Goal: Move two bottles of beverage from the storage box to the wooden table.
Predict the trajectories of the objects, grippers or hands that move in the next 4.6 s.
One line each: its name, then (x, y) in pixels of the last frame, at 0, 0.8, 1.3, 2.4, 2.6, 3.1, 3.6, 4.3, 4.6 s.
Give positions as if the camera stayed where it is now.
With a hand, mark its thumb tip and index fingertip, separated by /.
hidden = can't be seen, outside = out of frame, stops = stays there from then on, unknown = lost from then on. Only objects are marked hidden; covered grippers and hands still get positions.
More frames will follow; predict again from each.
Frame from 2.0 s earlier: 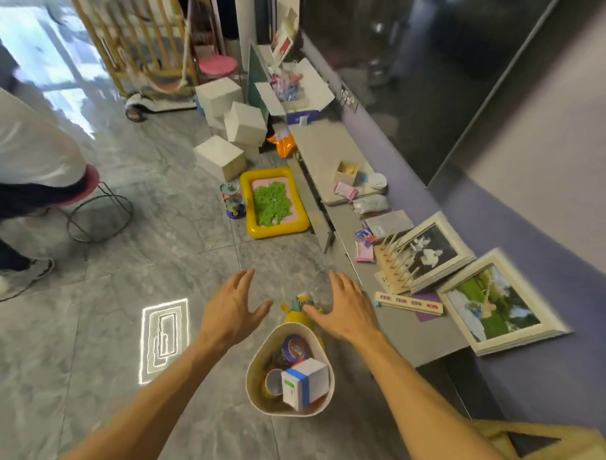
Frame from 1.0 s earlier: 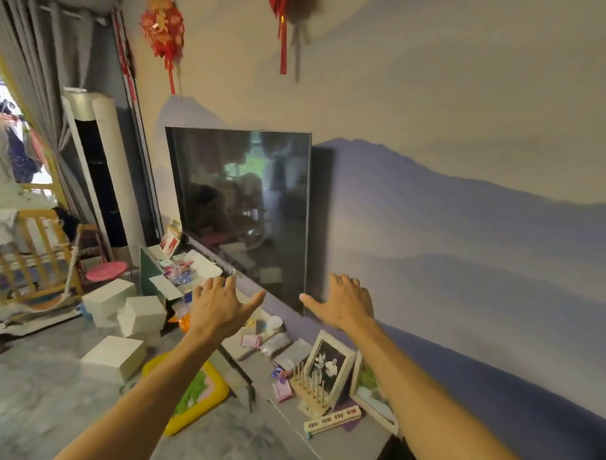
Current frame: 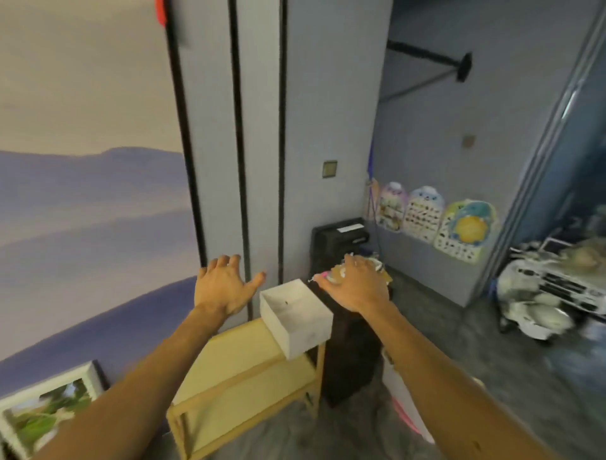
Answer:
dark cola bottle with yellow cap: hidden (452, 325) hidden (419, 335) (424, 323) (431, 285) (400, 250) (278, 264) (249, 275)
yellow drink bottle with white cap: hidden (431, 354) (431, 354) (431, 345) (441, 337) (454, 289) (426, 246) (310, 253) (281, 265)
left hand: (266, 268)/(237, 260) (458, 303)/(422, 290) (443, 303)/(421, 301) (418, 335)/(414, 334) (431, 319)/(423, 319) (437, 279)/(428, 280) (399, 237)/(390, 241) (274, 242)/(267, 248) (245, 253)/(238, 258)
right hand: (313, 273)/(345, 256) (492, 317)/(526, 319) (457, 318)/(480, 325) (427, 348)/(429, 344) (440, 333)/(441, 332) (451, 284)/(457, 288) (416, 235)/(423, 238) (298, 239)/(308, 244) (269, 253)/(277, 255)

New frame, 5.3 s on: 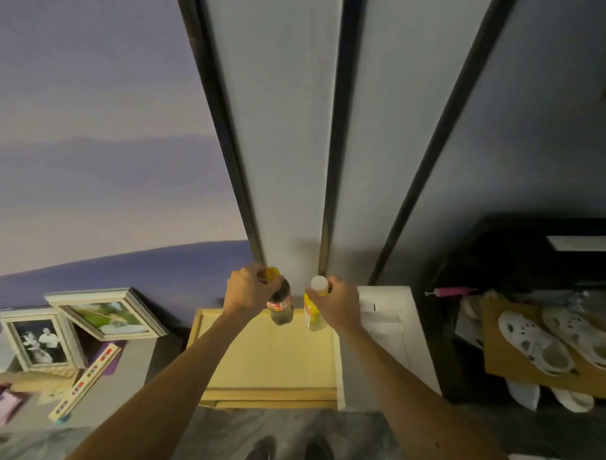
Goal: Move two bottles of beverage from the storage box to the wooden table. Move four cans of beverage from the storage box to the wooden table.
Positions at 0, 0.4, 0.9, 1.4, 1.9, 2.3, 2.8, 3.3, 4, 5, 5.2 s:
dark cola bottle with yellow cap: (278, 298) (289, 307) stops
left hand: (279, 276)/(268, 280) (291, 288)/(281, 291) (293, 298)/(283, 296) (290, 269)/(272, 254) (262, 229)/(226, 211) (260, 285)/(229, 240) outside/(449, 401) unknown
right hand: (306, 288)/(324, 292) (306, 297)/(320, 297) (302, 307)/(315, 304) (315, 277)/(341, 259) (330, 238)/(383, 217) (338, 326)/(432, 301) outside unknown

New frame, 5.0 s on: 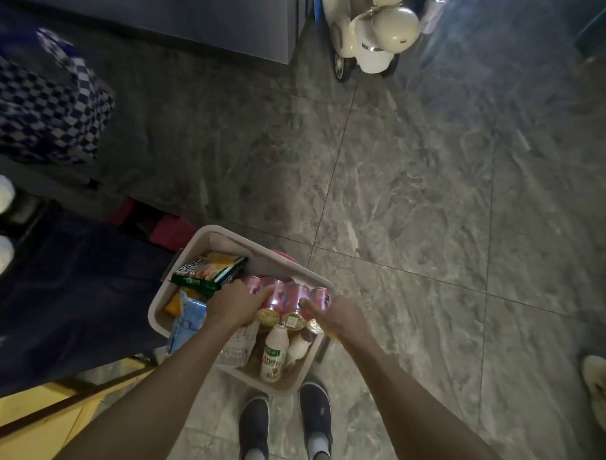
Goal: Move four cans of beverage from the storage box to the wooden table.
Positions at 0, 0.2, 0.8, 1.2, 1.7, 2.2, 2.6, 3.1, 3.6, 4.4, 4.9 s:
four-pack of red cans: (286, 303) (285, 301) (284, 255) (198, 198) hidden hidden hidden hidden hidden outside outside
left hand: (277, 282)/(245, 296) (277, 285)/(248, 296) (258, 257)/(221, 223) outside unknown
right hand: (303, 298)/(329, 322) (306, 302)/(327, 316) (315, 274)/(341, 247) (304, 235)/(361, 157) unknown

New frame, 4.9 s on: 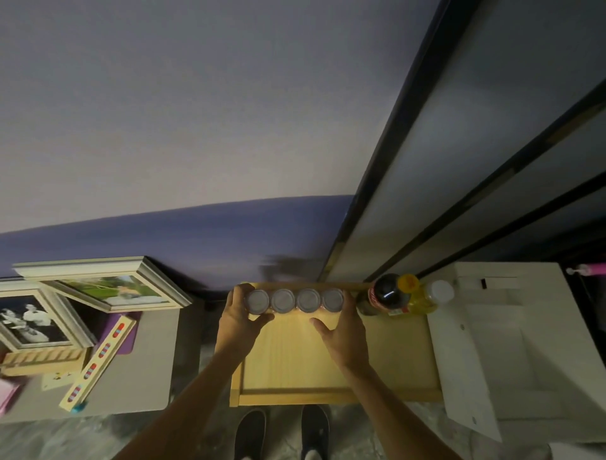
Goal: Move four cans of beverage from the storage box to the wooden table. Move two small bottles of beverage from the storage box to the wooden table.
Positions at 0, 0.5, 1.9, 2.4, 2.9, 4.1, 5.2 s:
left hand: (274, 316)/(254, 290) (262, 288)/(212, 249) unknown
right hand: (310, 317)/(341, 289) (292, 287)/(337, 237) unknown

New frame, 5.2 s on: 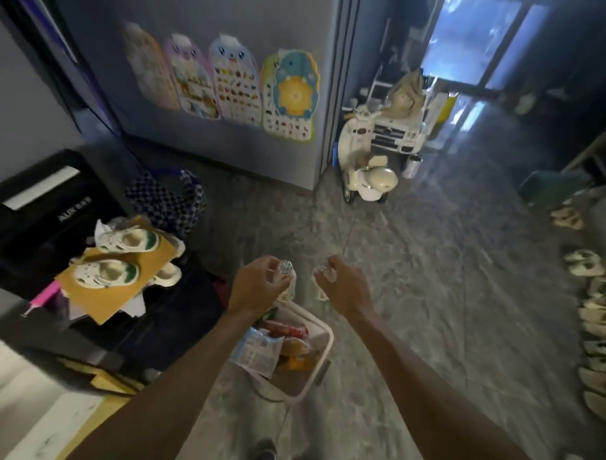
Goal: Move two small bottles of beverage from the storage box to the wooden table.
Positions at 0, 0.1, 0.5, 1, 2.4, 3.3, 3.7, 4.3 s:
small white bottle with green label: (287, 281) (278, 269) (151, 293) outside outside outside outside outside
small white bottle with green label: (324, 283) (315, 265) (196, 266) outside outside outside outside outside
left hand: (291, 277)/(281, 269) (283, 262)/(271, 254) (152, 275)/(130, 269) outside outside outside outside outside
right hand: (317, 270)/(325, 267) (308, 251)/(315, 249) (182, 248)/(191, 229) outside outside outside outside outside

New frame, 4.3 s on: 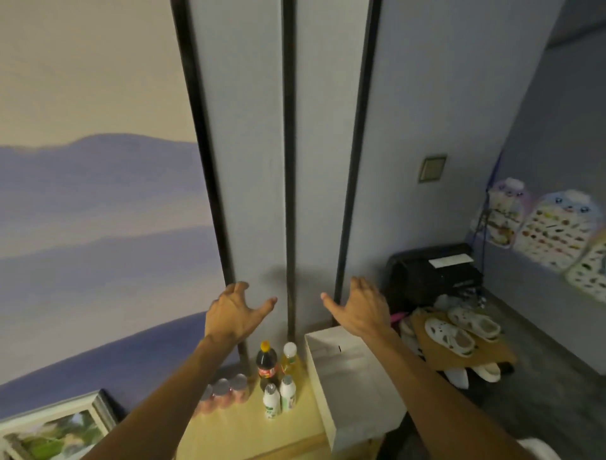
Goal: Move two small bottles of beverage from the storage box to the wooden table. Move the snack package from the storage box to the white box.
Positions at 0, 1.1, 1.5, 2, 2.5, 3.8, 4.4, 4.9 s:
blue and white snack bag: outside outside outside outside outside (540, 446) (506, 355) (387, 352)
green snack package: outside outside outside outside outside outside (576, 331) (438, 321)
left hand: (278, 294)/(247, 282) outside outside outside outside (582, 435)/(549, 418) (553, 355)/(523, 339) (418, 349)/(396, 332)
right hand: (322, 291)/(354, 274) outside outside outside outside outside outside (460, 335)/(457, 318)

